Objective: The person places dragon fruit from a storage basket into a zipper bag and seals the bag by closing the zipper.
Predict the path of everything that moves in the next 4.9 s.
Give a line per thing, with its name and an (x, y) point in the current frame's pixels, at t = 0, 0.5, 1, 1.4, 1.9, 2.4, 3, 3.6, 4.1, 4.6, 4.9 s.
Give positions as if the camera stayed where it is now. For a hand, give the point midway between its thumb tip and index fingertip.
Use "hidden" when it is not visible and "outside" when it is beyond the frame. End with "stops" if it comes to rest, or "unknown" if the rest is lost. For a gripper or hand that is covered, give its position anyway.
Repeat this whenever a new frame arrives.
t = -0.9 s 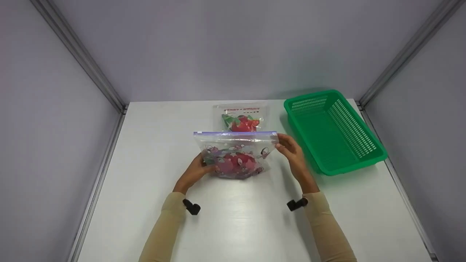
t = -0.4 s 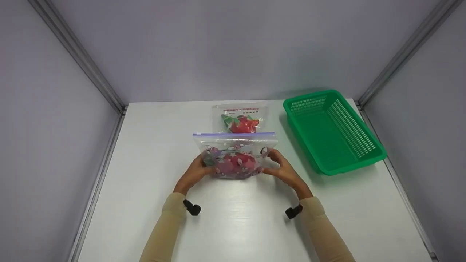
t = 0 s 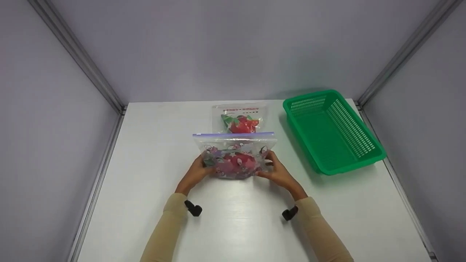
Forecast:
patterned zipper bag of dragon fruit with purple seal: (234, 156) (235, 157) (235, 156) (233, 155) (229, 149) (223, 145) (212, 140) (203, 136) (197, 132) (194, 131) (193, 130)
left hand: (216, 157) (218, 158) (219, 157) (216, 156) (212, 151) (206, 149) (198, 144) (191, 139) (185, 134) (181, 130) (179, 129)
right hand: (258, 160) (258, 158) (257, 158) (254, 157) (248, 152) (242, 147) (233, 149) (227, 141) (221, 137) (217, 135) (215, 134)

